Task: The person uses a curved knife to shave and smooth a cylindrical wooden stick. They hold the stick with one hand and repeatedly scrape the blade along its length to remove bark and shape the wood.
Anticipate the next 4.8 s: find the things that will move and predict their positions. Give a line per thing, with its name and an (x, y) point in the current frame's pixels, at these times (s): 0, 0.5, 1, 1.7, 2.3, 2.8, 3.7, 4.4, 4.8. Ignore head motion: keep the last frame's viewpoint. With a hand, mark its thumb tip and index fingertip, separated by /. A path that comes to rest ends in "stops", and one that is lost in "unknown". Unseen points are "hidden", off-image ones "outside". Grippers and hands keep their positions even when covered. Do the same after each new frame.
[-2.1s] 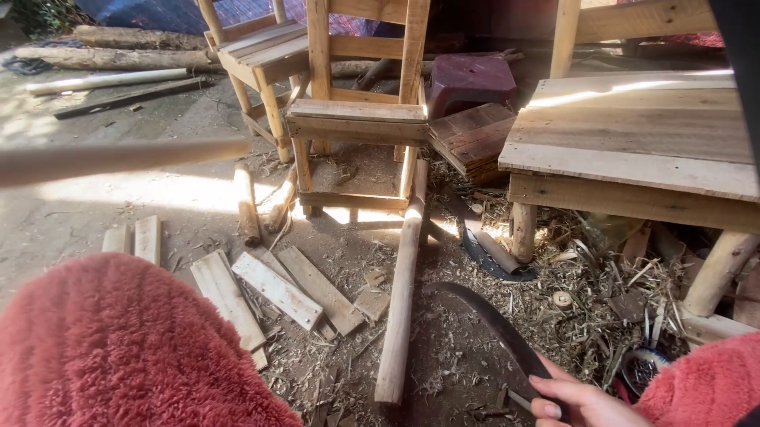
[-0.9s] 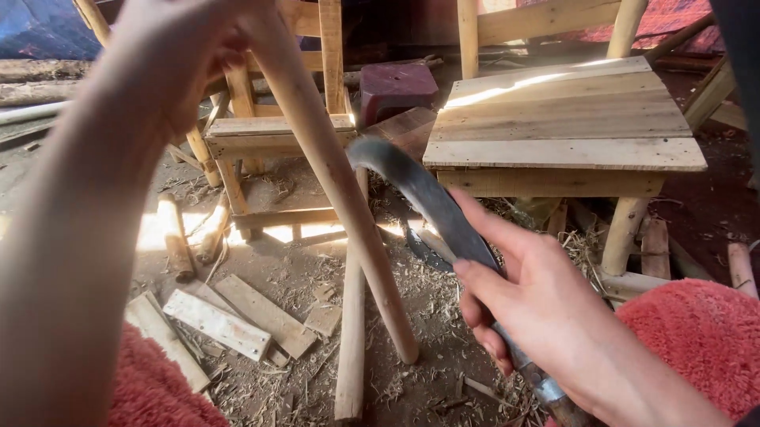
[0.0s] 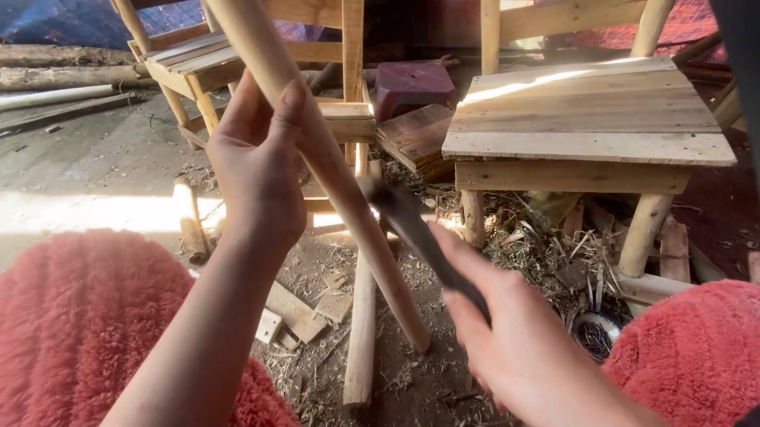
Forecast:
long peeled wooden stick: (315, 142) (332, 148) (328, 151) (337, 150) (344, 156) (351, 156) (332, 156) (345, 158) (343, 161)
curved knife with wooden handle: (465, 293) (476, 294) (469, 298) (478, 324) (487, 276) (481, 323) (478, 297) (483, 335) (480, 338)
left hand: (307, 90)/(297, 66) (342, 120)/(318, 83) (332, 122)/(309, 98) (344, 131)/(320, 106) (350, 137)/(326, 110) (358, 138)/(334, 110) (334, 141)/(317, 115) (345, 141)/(326, 113) (354, 150)/(329, 118)
right hand: (449, 305)/(438, 213) (454, 310)/(446, 210) (454, 311)/(433, 223) (465, 341)/(449, 255) (466, 290)/(453, 186) (465, 349)/(453, 256) (460, 313)/(447, 218) (465, 351)/(456, 261) (465, 341)/(455, 254)

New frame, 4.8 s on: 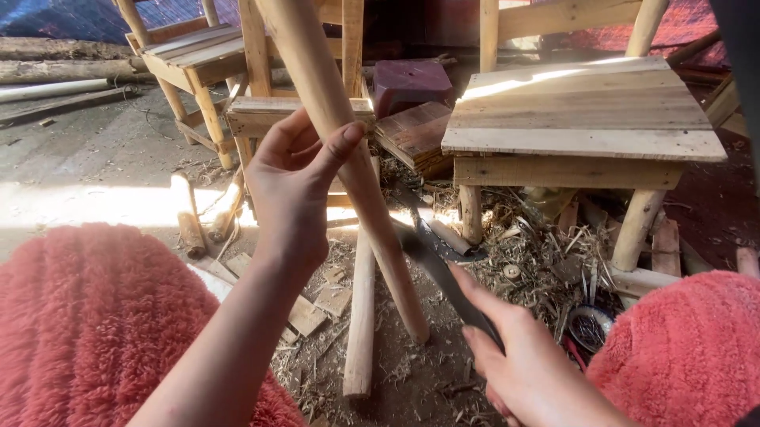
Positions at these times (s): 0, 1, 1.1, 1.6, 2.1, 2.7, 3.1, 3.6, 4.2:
long peeled wooden stick: (347, 148) (350, 153) (348, 151) (358, 148) (370, 148) (376, 149) (370, 149) (364, 147) (357, 147)
curved knife with wooden handle: (479, 323) (477, 298) (481, 294) (498, 262) (492, 301) (504, 271) (493, 280) (484, 312) (483, 295)
left hand: (358, 137)/(332, 107) (360, 148)/(339, 115) (357, 151)/(335, 117) (368, 145)/(347, 111) (382, 143)/(360, 105) (388, 144)/(369, 112) (382, 141)/(362, 108) (374, 140)/(350, 109) (366, 139)/(344, 110)
right hand: (463, 325)/(454, 242) (462, 315)/(451, 227) (464, 308)/(453, 223) (480, 279)/(462, 176) (477, 310)/(463, 226) (484, 291)/(469, 195) (474, 315)/(462, 221) (478, 322)/(457, 244) (469, 323)/(456, 227)

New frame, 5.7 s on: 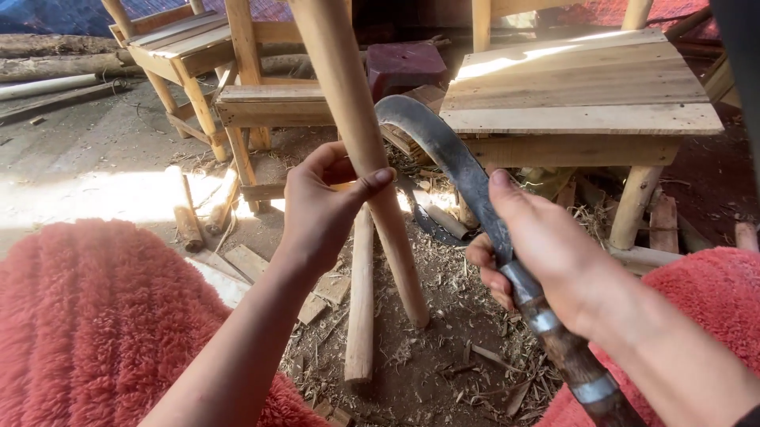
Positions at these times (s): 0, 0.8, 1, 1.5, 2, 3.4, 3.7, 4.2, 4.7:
long peeled wooden stick: (365, 142) (377, 150) (377, 149) (387, 152) (389, 154) (377, 151) (381, 152) (380, 149) (361, 148)
curved knife with wooden handle: (496, 231) (450, 255) (448, 255) (457, 263) (461, 268) (481, 259) (486, 268) (490, 264) (483, 272)
left hand: (394, 176)/(376, 156) (407, 193)/(388, 171) (406, 195)/(386, 170) (413, 193)/(395, 173) (418, 197)/(396, 175) (396, 172)/(371, 154) (401, 170)/(375, 158) (399, 170)/(373, 158) (383, 165)/(356, 156)
right hand: (489, 182)/(463, 205) (438, 205)/(428, 211) (445, 211)/(443, 215) (425, 225)/(422, 222) (420, 224)/(413, 219) (466, 260)/(448, 214) (476, 284)/(467, 313) (475, 277)/(470, 307) (471, 278)/(472, 306)

